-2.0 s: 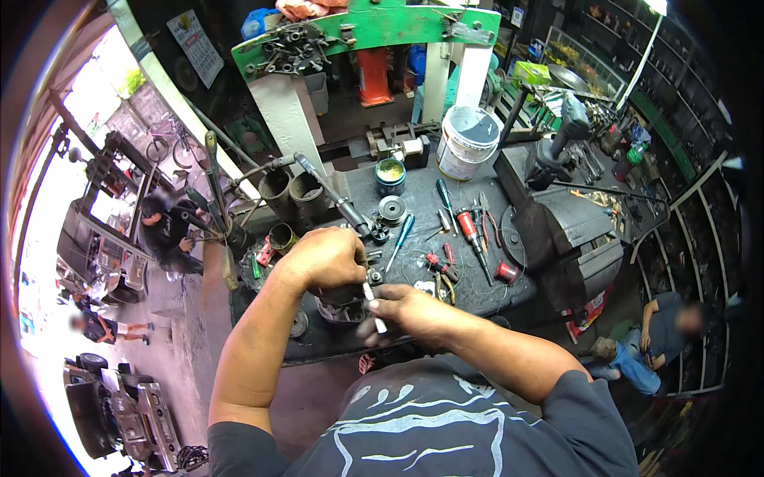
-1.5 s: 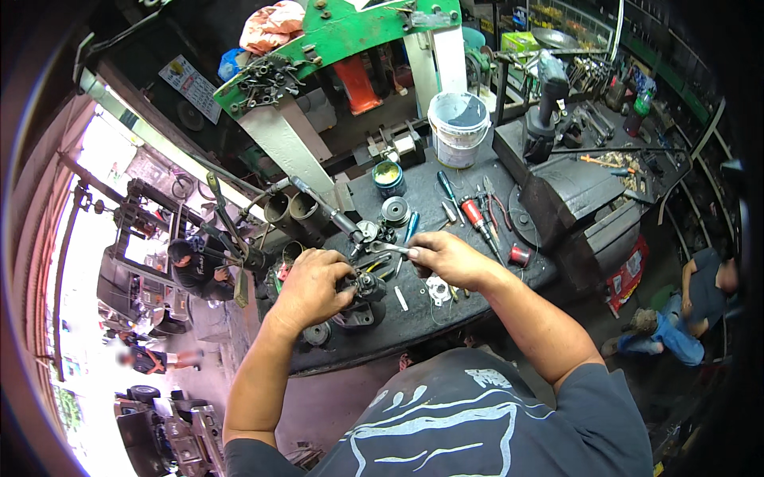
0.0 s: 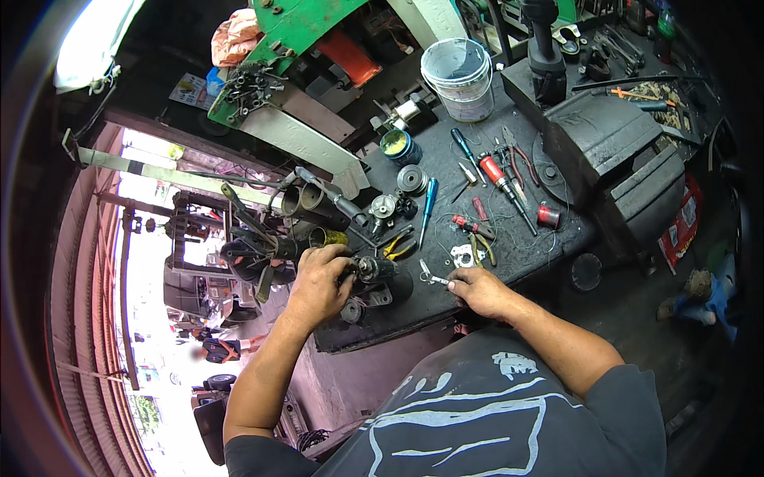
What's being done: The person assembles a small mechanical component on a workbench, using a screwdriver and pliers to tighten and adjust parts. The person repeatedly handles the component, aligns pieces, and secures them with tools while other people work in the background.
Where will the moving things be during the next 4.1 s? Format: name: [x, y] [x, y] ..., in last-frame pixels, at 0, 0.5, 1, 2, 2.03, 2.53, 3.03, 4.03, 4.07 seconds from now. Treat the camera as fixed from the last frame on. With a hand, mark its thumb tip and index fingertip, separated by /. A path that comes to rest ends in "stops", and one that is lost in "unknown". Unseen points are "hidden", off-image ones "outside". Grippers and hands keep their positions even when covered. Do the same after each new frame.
starter motor: [370, 274] [370, 274] [369, 275] [358, 287] [358, 287] [358, 293] [362, 292] [370, 276] [371, 276]
small silver wrench: [443, 281] [442, 283] [431, 284] [380, 278] [385, 270] [385, 291] [388, 267] [457, 264] [458, 264]
left hand: [352, 279]/[348, 266] [352, 275]/[346, 265] [351, 277]/[350, 264] [361, 266]/[362, 255] [360, 267]/[363, 256] [365, 263]/[366, 255] [365, 260]/[366, 253] [362, 277]/[353, 266] [361, 278]/[353, 266]
right hand: [447, 285]/[446, 286] [446, 286]/[445, 287] [432, 292]/[430, 296] [377, 280]/[385, 286] [382, 276]/[393, 278] [378, 291]/[383, 294] [389, 277]/[394, 279] [461, 274]/[460, 269] [463, 272]/[461, 268]

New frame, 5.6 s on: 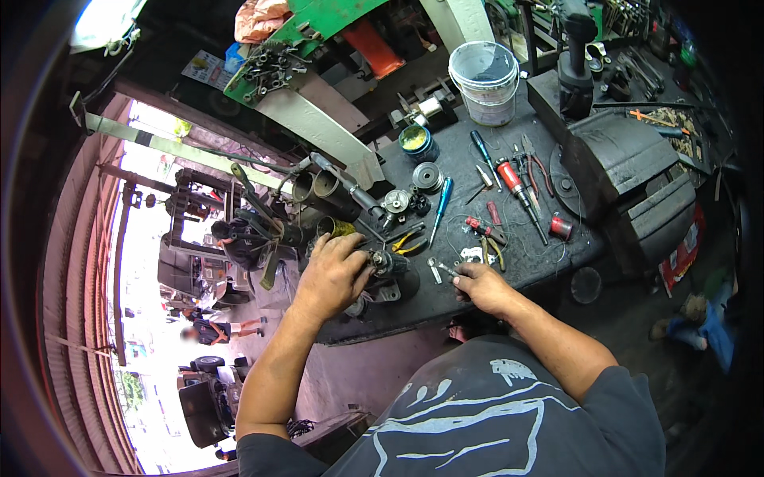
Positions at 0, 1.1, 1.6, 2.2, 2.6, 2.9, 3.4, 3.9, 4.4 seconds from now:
starter motor: [380, 268] [372, 267] [355, 269] [351, 270] [354, 270] [358, 260] [364, 279] [389, 286] [389, 287]
small silver wrench: [451, 272] [449, 277] [412, 256] [375, 264] [390, 257] [403, 272] [400, 270] [423, 299] [436, 262]
left hand: [368, 270]/[363, 256] [343, 255]/[339, 250] [301, 273]/[290, 264] [319, 283]/[307, 272] [365, 292]/[342, 258] [357, 268]/[340, 240] [347, 245]/[350, 244] [397, 265]/[375, 266] [398, 273]/[379, 261]
right hand: [452, 279]/[449, 282] [445, 286]/[437, 285] [404, 276]/[406, 251] [376, 277]/[371, 256] [376, 265]/[373, 243] [392, 274]/[388, 235] [381, 273]/[393, 266] [406, 297]/[419, 301] [424, 268]/[424, 264]

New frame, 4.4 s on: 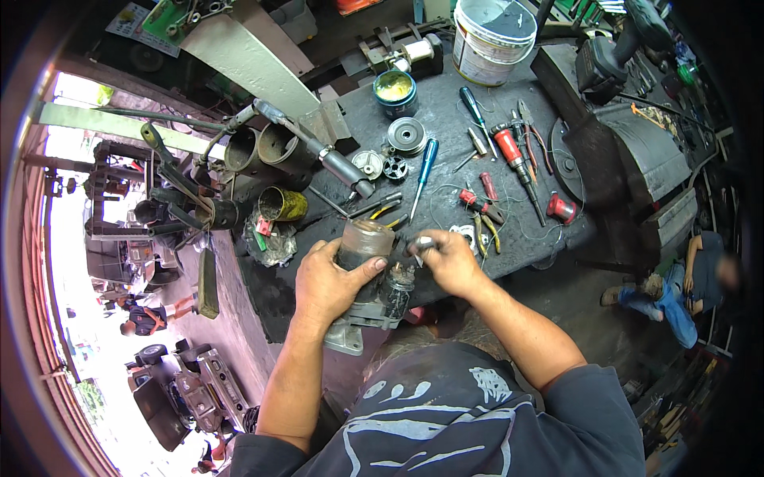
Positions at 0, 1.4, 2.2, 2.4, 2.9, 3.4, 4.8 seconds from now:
starter motor: [369, 281] [370, 281] [366, 284] [364, 283] [365, 282] [356, 280] [369, 241]
small silver wrench: [424, 246] [435, 237] [429, 284] hidden hidden hidden hidden
left hand: [383, 265]/[350, 246] [386, 262]/[357, 244] [378, 259]/[361, 243] [376, 258]/[361, 245] [376, 258]/[361, 244] [376, 257]/[357, 244] [318, 277]/[338, 263]
right hand: [409, 253]/[407, 248] [433, 251]/[420, 245] [414, 287]/[407, 283] [408, 290]/[404, 282] [409, 290]/[405, 284] [389, 292]/[392, 302] [440, 236]/[433, 219]

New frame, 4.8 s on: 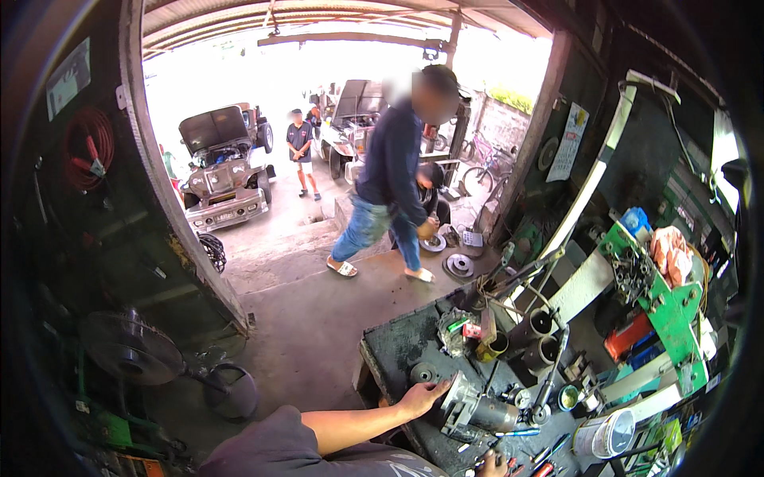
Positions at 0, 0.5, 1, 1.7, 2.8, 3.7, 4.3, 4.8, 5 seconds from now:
left hand: [449, 382]/[444, 389] [446, 387]/[447, 401] [439, 379]/[440, 378] [410, 401]/[409, 394] [469, 389]/[459, 372] [451, 397]/[440, 390] [452, 405]/[441, 394] [422, 377]/[437, 392] [378, 356]/[418, 372]
right hand: [481, 454]/[489, 446] [531, 447]/[528, 446] [519, 425]/[512, 426] [523, 432]/[509, 428] [510, 432]/[505, 430] [423, 462]/[463, 437] [424, 461]/[470, 437] [432, 462]/[476, 435] [431, 465]/[473, 438]

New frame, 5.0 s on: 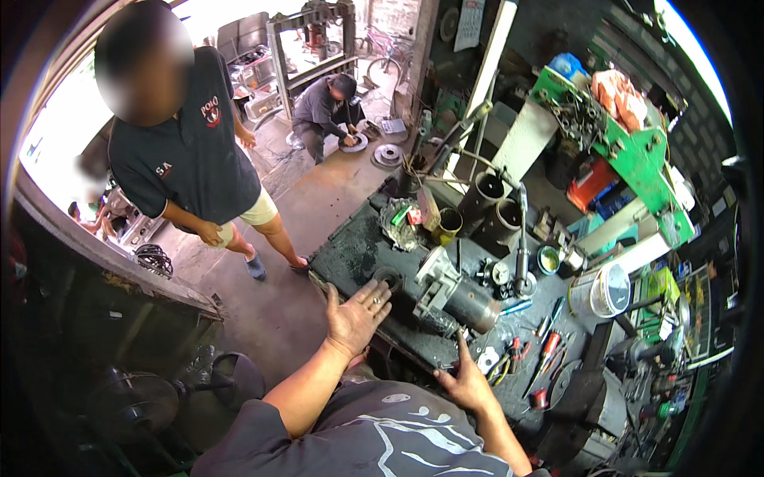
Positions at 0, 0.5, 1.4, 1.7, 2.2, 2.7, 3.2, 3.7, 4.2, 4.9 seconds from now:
small silver wrench: [446, 372] [441, 369] [473, 365] [466, 346] [458, 344] [459, 339] [452, 382] [452, 372] [466, 333] [458, 378]
left hand: [329, 283]/[379, 282] [345, 275]/[380, 281] [425, 309]/[417, 323] [422, 304]/[418, 319] [427, 306]/[420, 322] [425, 307]/[417, 322] [410, 321]/[414, 338] [419, 349]/[425, 342] [439, 315]/[437, 331] [429, 323]/[429, 338]
right hand: [436, 376]/[465, 333] [430, 376]/[459, 334] [453, 366]/[466, 355] [452, 342]/[454, 337] [451, 349]/[463, 333] [442, 366]/[459, 331] [444, 389]/[451, 373] [444, 380]/[450, 360] [463, 338]/[465, 322] [455, 385]/[463, 352]

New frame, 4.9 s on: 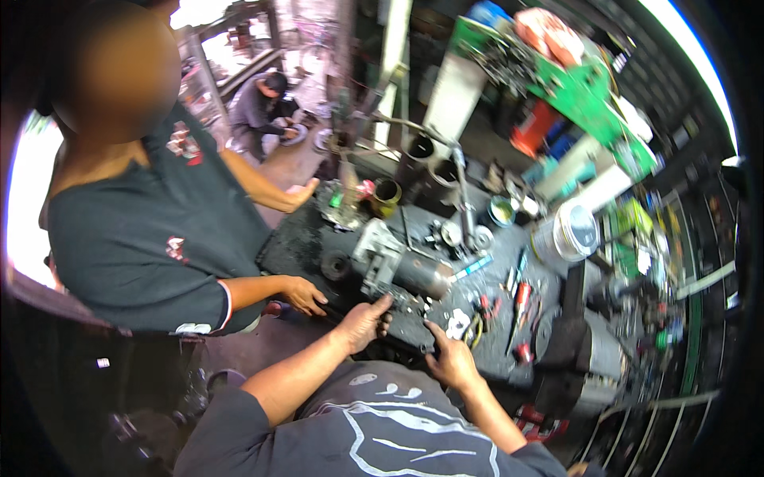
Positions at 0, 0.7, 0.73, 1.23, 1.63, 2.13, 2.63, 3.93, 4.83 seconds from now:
small silver wrench: [430, 348] [425, 364] [426, 363] [436, 358] [416, 354] [418, 349] [409, 332] [405, 348] [400, 345]
left hand: [386, 299]/[392, 313] [403, 335]/[402, 327] [405, 333]/[405, 323] [392, 345]/[398, 325] [374, 334]/[376, 318] [381, 333]/[379, 305] [378, 302]/[388, 283] [413, 280]/[408, 246] [418, 285]/[413, 250]
right hand: [428, 356]/[428, 321] [425, 371]/[425, 354] [425, 371]/[426, 353] [437, 365]/[438, 350] [418, 361]/[415, 334] [416, 357]/[420, 318] [407, 342]/[413, 302] [402, 356]/[417, 318] [393, 350]/[410, 327]

